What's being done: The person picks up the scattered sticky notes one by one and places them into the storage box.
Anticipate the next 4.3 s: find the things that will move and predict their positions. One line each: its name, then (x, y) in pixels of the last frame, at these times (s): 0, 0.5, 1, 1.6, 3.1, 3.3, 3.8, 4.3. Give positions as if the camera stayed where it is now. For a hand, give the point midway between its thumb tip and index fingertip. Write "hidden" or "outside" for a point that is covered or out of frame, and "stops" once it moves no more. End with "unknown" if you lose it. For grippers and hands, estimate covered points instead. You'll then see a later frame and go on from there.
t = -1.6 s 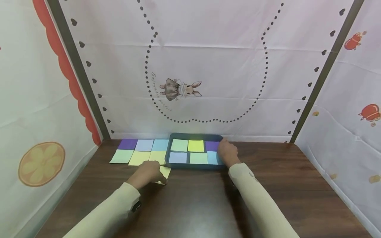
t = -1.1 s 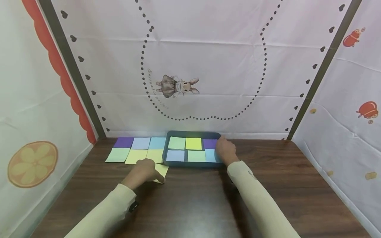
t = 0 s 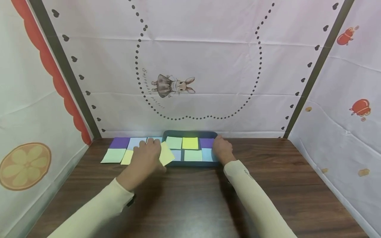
pale yellow sticky note: (166, 154) (178, 147) (175, 155) (174, 156) stops
left hand: (154, 160) (166, 151) (163, 155) (161, 155) (122, 148) (112, 154) (110, 158) (112, 160)

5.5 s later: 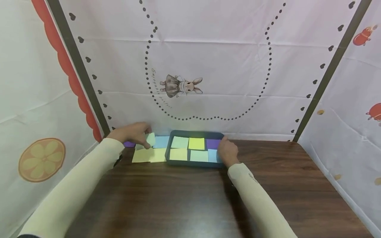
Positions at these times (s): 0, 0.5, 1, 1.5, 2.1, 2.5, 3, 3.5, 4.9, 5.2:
light green sticky note: (148, 140) (173, 137) (179, 138) (182, 141) (182, 143) stops
left hand: (144, 141) (166, 138) (172, 138) (175, 141) (176, 143) (176, 139) (144, 126) (129, 137) (126, 143) (125, 145)

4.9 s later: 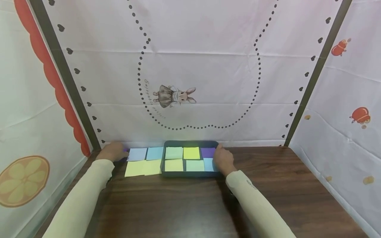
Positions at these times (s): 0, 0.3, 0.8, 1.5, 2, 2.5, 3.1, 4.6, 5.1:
purple sticky note: (126, 151) (126, 151) (129, 146) (132, 139) (148, 135) (176, 137) (193, 142) (195, 152) (194, 154)
left hand: (118, 155) (117, 157) (114, 154) (125, 140) (140, 136) (167, 139) (182, 144) (186, 160) (186, 158)

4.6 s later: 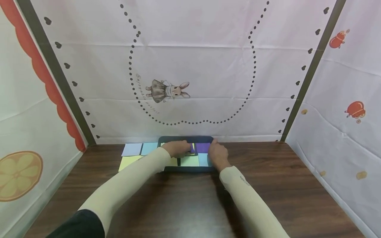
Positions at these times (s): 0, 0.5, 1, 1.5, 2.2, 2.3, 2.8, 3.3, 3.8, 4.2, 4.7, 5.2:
pale lavender-blue sticky note: (132, 149) (132, 149) (132, 149) (132, 149) (135, 148) (136, 148) (136, 146) (137, 145) (137, 144) (137, 144) (136, 143) (134, 140)
left hand: (181, 156) (181, 154) (162, 137) (130, 146) (131, 152) (131, 152) (129, 154) (130, 151) (130, 150) (130, 151) (128, 148) (126, 146)

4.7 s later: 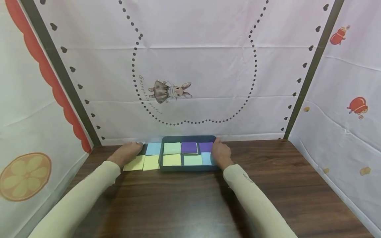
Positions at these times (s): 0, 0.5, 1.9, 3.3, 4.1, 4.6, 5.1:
left hand: (132, 149) (130, 147) (155, 141) (190, 160) (197, 163) (194, 160) (192, 161)

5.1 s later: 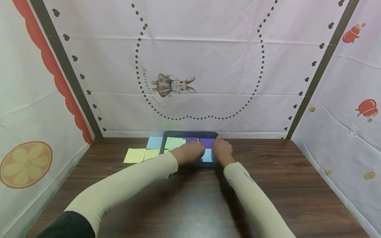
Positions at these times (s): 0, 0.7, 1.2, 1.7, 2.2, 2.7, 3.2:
left hand: (193, 157) (191, 155) (182, 147) (169, 141) (160, 136) (153, 137) (152, 139)

